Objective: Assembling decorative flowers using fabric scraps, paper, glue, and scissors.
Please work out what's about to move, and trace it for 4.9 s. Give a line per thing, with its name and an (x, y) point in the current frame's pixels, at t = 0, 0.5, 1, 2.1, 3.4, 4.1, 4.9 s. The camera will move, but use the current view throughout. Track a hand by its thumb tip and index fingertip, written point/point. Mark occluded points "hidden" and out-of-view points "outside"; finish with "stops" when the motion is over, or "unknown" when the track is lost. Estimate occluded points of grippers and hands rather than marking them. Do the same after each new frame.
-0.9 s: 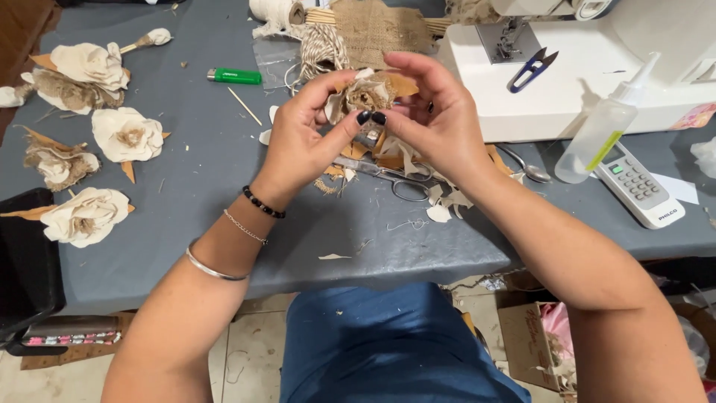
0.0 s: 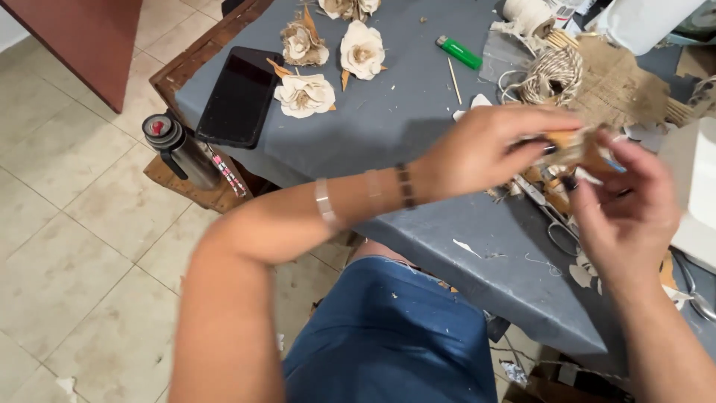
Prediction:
burlap and beige fabric flower with orange leaves: (571, 152) (364, 139) (353, 125) (346, 124) stops
cream fabric flower with orange leaves: (304, 95) (304, 95) (304, 95) (298, 86) (309, 109) stops
cream fabric rose with orange leaves: (361, 50) (361, 50) (361, 50) (361, 50) (361, 60) (340, 56) (342, 51)
left hand: (543, 150)/(580, 126) (347, 135)/(371, 125) (334, 133)/(354, 99) (295, 86)/(312, 75) (362, 57)/(362, 42) (339, 54)/(332, 36) unknown
right hand: (573, 186)/(614, 149) (510, 226)/(512, 205) (505, 232)/(506, 213) (502, 231)/(503, 212) (498, 237)/(497, 217) stops

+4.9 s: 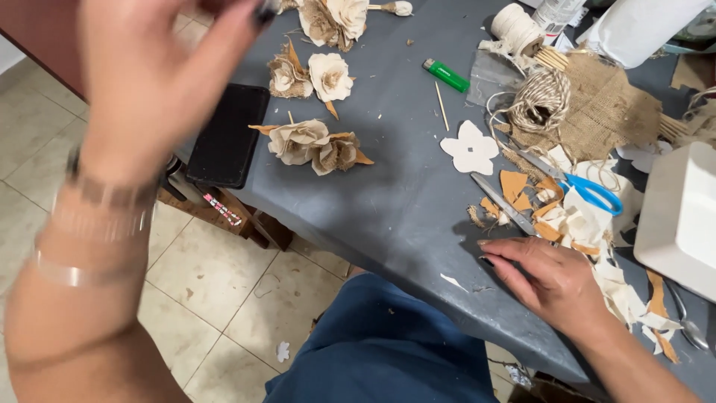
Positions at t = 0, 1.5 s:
right hand: (490, 267)/(486, 247) (544, 298)/(576, 297)

